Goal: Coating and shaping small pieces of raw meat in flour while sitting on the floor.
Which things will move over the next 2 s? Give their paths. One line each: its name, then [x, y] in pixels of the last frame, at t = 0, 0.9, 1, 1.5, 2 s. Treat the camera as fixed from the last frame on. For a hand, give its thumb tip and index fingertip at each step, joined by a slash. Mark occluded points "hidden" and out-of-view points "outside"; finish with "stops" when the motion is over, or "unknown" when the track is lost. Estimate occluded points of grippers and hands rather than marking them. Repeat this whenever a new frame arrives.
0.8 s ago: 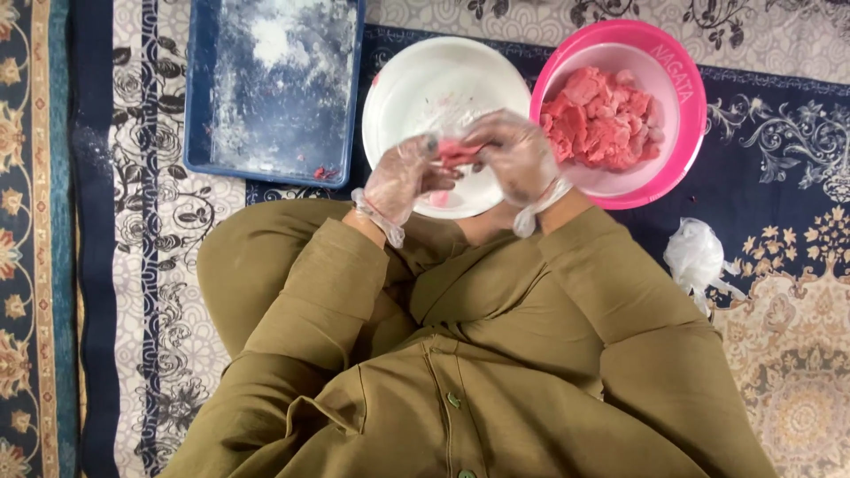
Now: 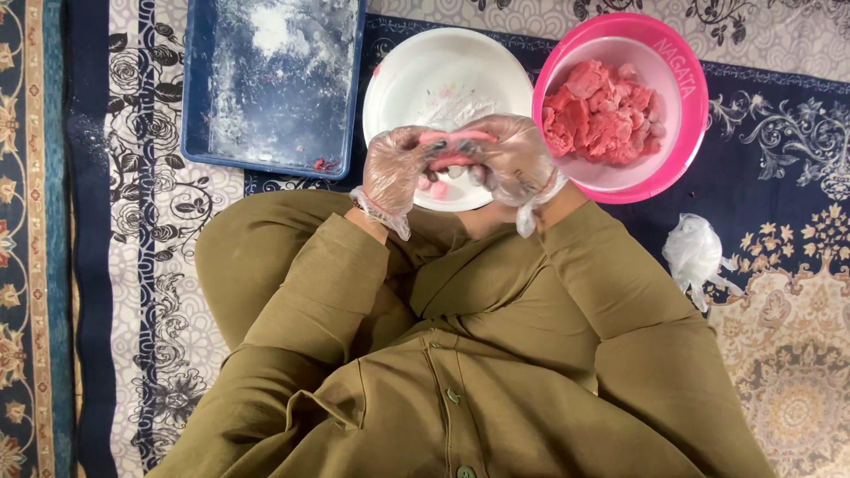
pink piece of raw meat: [456, 143] [426, 133] [429, 133] [452, 169] [462, 185]
left hand: [440, 143]/[442, 138] [443, 143]/[427, 120] [441, 144]/[429, 125] [468, 171]/[460, 170] [453, 186]/[452, 168]
right hand: [453, 147]/[449, 126] [452, 163]/[438, 132] [454, 154]/[445, 123] [443, 159]/[440, 151] [459, 177]/[458, 151]

